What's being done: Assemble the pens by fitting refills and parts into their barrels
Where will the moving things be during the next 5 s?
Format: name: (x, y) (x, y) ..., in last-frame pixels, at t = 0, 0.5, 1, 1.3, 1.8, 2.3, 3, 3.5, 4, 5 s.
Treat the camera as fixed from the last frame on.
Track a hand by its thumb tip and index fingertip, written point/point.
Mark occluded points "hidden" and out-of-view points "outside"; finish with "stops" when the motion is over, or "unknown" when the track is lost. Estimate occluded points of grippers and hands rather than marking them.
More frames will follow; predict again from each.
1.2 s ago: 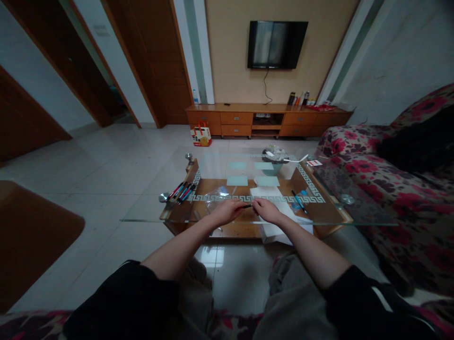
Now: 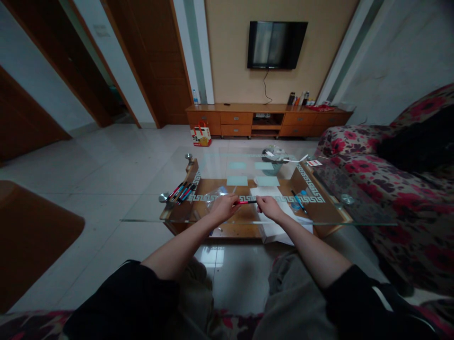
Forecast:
pink pen with black grip: (247, 202) (246, 203) (246, 202) (246, 202) (246, 203) (250, 203) (250, 203) (306, 190) (303, 195) hidden
left hand: (241, 206)/(238, 206) (238, 203)/(236, 204) (240, 206)/(238, 206) (240, 205)/(237, 206) (239, 207)/(236, 206) (241, 217)/(244, 211) (245, 218)/(247, 214) (214, 195)/(214, 194) (178, 191)/(176, 188) (179, 196)/(177, 194)
right hand: (257, 197)/(259, 210) (255, 198)/(257, 210) (257, 196)/(257, 206) (256, 197)/(258, 210) (254, 198)/(254, 204) (257, 191)/(257, 195) (250, 198)/(253, 196) (304, 191)/(304, 188) (301, 197)/(299, 195) (300, 194)/(300, 192)

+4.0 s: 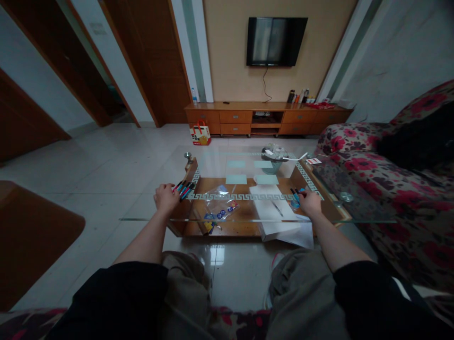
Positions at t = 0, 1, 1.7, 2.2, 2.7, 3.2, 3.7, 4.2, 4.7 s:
red pen barrel: (176, 187) (174, 192) (182, 194) (182, 194) (181, 192) (203, 189) (233, 198) (239, 200) (239, 200)
left hand: (176, 190)/(174, 187) (178, 195)/(176, 193) (188, 202)/(186, 197) (187, 200)/(185, 196) (187, 195)/(184, 195) (206, 190)/(205, 190) (234, 201)/(234, 201) (240, 204)/(240, 200) (241, 204)/(242, 200)
right hand: (301, 195)/(299, 193) (300, 192)/(299, 190) (298, 192)/(296, 190) (297, 192)/(295, 190) (295, 191)/(294, 190) (283, 189)/(281, 185) (254, 191)/(252, 203) (248, 193)/(249, 206) (249, 193)/(251, 206)

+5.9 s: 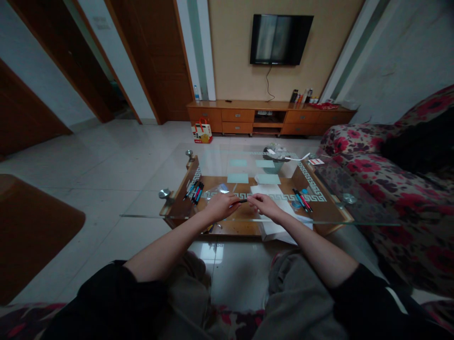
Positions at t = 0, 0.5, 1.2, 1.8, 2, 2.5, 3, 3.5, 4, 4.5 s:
small black pen part: hidden hidden hidden hidden (253, 198) (263, 197) (266, 198) (265, 198) (262, 195) hidden
right hand: (248, 198)/(249, 203) (249, 199)/(251, 206) (249, 200)/(251, 203) (249, 199)/(251, 202) (250, 197)/(252, 199) (262, 199)/(261, 198) (267, 200)/(262, 198) (265, 201)/(262, 199) (256, 192)/(255, 195) (244, 203)/(247, 208)

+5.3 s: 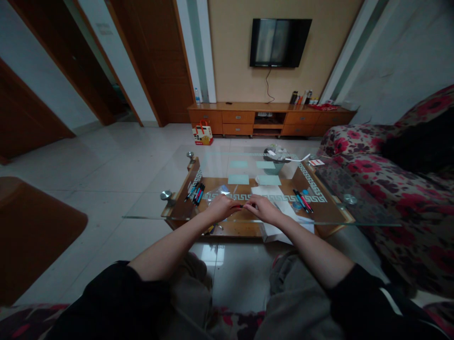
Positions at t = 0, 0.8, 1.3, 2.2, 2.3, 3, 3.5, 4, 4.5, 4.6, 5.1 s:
small black pen part: hidden hidden (253, 199) (274, 192) (272, 197) (269, 199) (269, 198) hidden hidden hidden hidden
right hand: (245, 206)/(247, 209) (246, 206)/(246, 207) (247, 202)/(248, 200) (272, 194)/(271, 191) (272, 198)/(270, 196) (269, 204)/(266, 199) (269, 202)/(266, 193) (248, 202)/(248, 205) stops

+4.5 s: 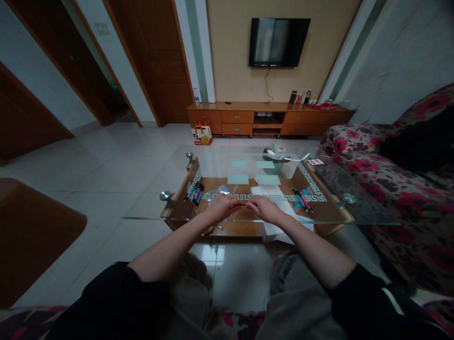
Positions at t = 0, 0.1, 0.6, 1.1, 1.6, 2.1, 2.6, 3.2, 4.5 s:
small black pen part: hidden hidden hidden hidden hidden (250, 198) (252, 200) (251, 199) (257, 189)
right hand: (247, 204)/(248, 209) (247, 205)/(248, 209) (247, 205)/(246, 207) (248, 205)/(248, 204) (248, 201)/(250, 206) (248, 202)/(247, 199) (249, 204)/(248, 201) (249, 204)/(249, 201) (262, 185)/(263, 188)

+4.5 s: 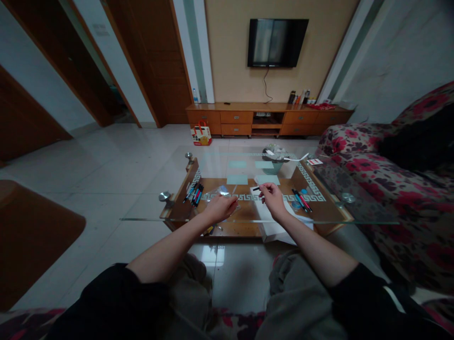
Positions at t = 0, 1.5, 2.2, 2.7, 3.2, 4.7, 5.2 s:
small black pen part: (257, 189) (249, 194) (253, 191) (245, 196) (250, 195) (250, 197) hidden
right hand: (261, 185)/(262, 188) (249, 199)/(245, 194) (249, 195)/(249, 183) (244, 201)/(237, 190) (248, 197)/(242, 188) (251, 203)/(250, 200) (256, 193)/(254, 190)

